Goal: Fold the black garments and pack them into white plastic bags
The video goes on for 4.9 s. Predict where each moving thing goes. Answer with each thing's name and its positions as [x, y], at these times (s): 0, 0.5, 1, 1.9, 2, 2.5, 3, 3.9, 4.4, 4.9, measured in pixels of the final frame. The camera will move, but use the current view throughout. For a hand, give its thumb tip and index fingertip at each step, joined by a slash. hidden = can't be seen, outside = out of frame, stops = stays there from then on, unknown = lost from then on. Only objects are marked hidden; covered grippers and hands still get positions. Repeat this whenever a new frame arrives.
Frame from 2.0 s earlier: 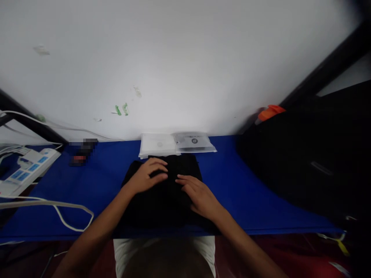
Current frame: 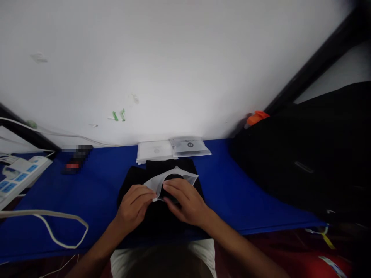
white plastic bag: [170, 181] [172, 181] [170, 200] [180, 145] [190, 142] stops
black sock: hidden hidden hidden hidden hidden hidden [160, 204] [164, 171] [165, 189] [159, 181]
left hand: [149, 198]/[158, 199] [154, 194]/[159, 199] [145, 193]/[148, 195] [153, 213]/[154, 191] [158, 224]/[161, 197] [157, 228]/[159, 195] [134, 224]/[140, 223] [147, 166]/[148, 161] [144, 196]/[147, 195] [130, 176]/[130, 174]
right hand: [166, 199]/[161, 188] [167, 192]/[164, 194] [196, 182]/[192, 180] [192, 152]/[184, 140] [195, 147]/[187, 136] [184, 155]/[185, 142] [182, 195]/[177, 172] [184, 163]/[180, 158] [197, 185]/[192, 185] [188, 186]/[183, 182]

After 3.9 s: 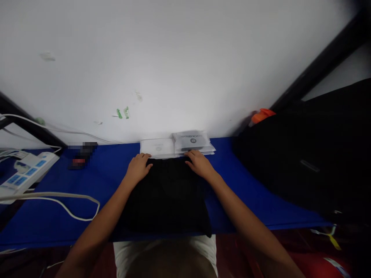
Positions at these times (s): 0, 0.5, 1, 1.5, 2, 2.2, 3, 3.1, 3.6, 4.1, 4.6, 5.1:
black sock: [167, 168] [168, 186] [162, 178] [158, 186] [155, 182] [155, 181] [168, 181] [166, 181] [161, 183] [178, 187] [173, 184] [172, 177]
left hand: [151, 163]/[151, 158] [147, 191]/[151, 190] [134, 172]/[134, 171] [131, 190]/[129, 183] [125, 173]/[119, 170] [124, 166]/[114, 159] [155, 182]/[151, 165] [150, 181]/[147, 165] [137, 180]/[130, 179] [171, 200]/[177, 186] [161, 193]/[169, 179] [165, 176]/[165, 168]
right hand: [187, 160]/[183, 156] [200, 183]/[194, 182] [190, 183]/[186, 179] [193, 184]/[187, 175] [194, 181]/[192, 172] [194, 181]/[192, 172] [192, 182]/[190, 174] [193, 182]/[190, 175] [193, 182]/[190, 177] [193, 183]/[190, 178] [183, 192]/[175, 176] [189, 193]/[176, 183]

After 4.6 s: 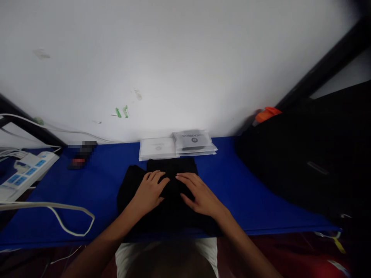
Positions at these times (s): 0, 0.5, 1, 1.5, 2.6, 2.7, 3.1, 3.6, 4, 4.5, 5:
white plastic bag: [158, 148] [158, 148] [158, 147] [169, 172] [162, 172] [162, 172] [165, 182] [165, 185] [166, 179] [159, 179] [163, 178]
black sock: [173, 185] [172, 178] [183, 193] [179, 217] [173, 191] [172, 189] [173, 186] [174, 183] [174, 179] hidden hidden
left hand: [160, 194]/[169, 180] [165, 178]/[165, 168] [148, 155]/[153, 154] [158, 185]/[170, 178] [152, 196]/[169, 178] [155, 199]/[172, 178] [157, 211]/[181, 191] [151, 207]/[164, 202] [150, 199]/[158, 201] [138, 191]/[141, 194] [140, 200]/[143, 192]
right hand: [183, 194]/[175, 178] [189, 195]/[177, 184] [198, 207]/[176, 192] [185, 216]/[172, 213] [181, 192]/[170, 177] [178, 189]/[169, 176] unknown

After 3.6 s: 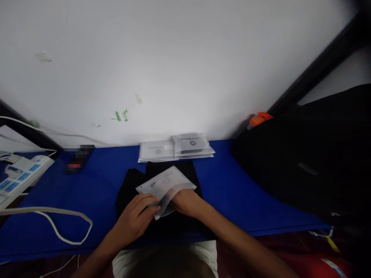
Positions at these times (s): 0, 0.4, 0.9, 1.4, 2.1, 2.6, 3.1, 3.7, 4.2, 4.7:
white plastic bag: [166, 188] [168, 182] [161, 182] [164, 182] [193, 142] stops
black sock: hidden hidden hidden hidden hidden hidden [159, 214] [168, 185] [172, 173] [169, 198]
left hand: [152, 211]/[164, 205] [151, 203]/[160, 204] [139, 194]/[142, 198] [141, 204]/[143, 196] [142, 229]/[151, 204] [134, 223]/[143, 220] [130, 201]/[131, 198] [138, 181]/[137, 176] [147, 169]/[149, 169] [146, 203]/[150, 201]

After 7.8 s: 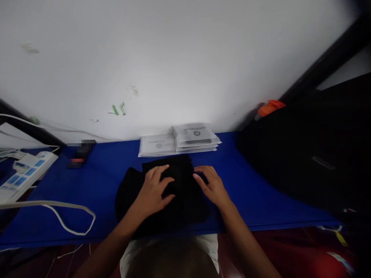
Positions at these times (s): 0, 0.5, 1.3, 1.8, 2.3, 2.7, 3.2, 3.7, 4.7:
white plastic bag: [158, 145] [158, 145] [150, 156] [165, 175] [169, 178] [166, 177] [158, 179] [158, 184] [197, 129]
black sock: [177, 185] [175, 185] [183, 193] [172, 188] [171, 184] [171, 180] hidden hidden hidden
left hand: [169, 191]/[172, 180] [177, 192]/[179, 182] [142, 170]/[153, 160] [153, 203]/[172, 185] [158, 210]/[175, 193] [149, 197]/[156, 198] [144, 195]/[148, 198] [148, 200]/[152, 203] [150, 219]/[154, 207]
right hand: [195, 175]/[193, 172] [185, 193]/[176, 181] [196, 203]/[172, 187] [177, 200]/[166, 187] [167, 190]/[166, 181] [163, 205]/[156, 196] [178, 182]/[172, 182] [178, 186]/[165, 173] [196, 163]/[185, 147]

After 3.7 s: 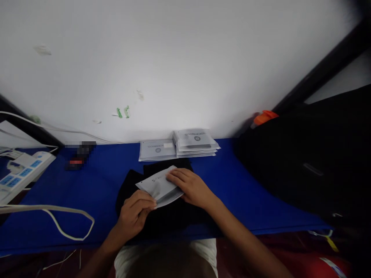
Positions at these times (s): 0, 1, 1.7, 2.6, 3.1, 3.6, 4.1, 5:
white plastic bag: [162, 187] [199, 134] stops
black sock: hidden hidden [169, 192] [163, 185] [158, 187] [155, 190] [144, 178] [165, 182]
left hand: [152, 203]/[156, 206] [151, 223]/[155, 210] [143, 192]/[146, 188] [144, 192]/[145, 191] [126, 182]/[130, 182] [127, 195]/[123, 186] [118, 169]/[108, 163] [149, 184]/[154, 179]
right hand: [179, 190]/[167, 177] [197, 167]/[187, 151] [204, 198]/[194, 190] [200, 190]/[194, 187] [183, 185]/[179, 184] [183, 185]/[180, 184] [181, 194]/[175, 190] [183, 193]/[177, 187]

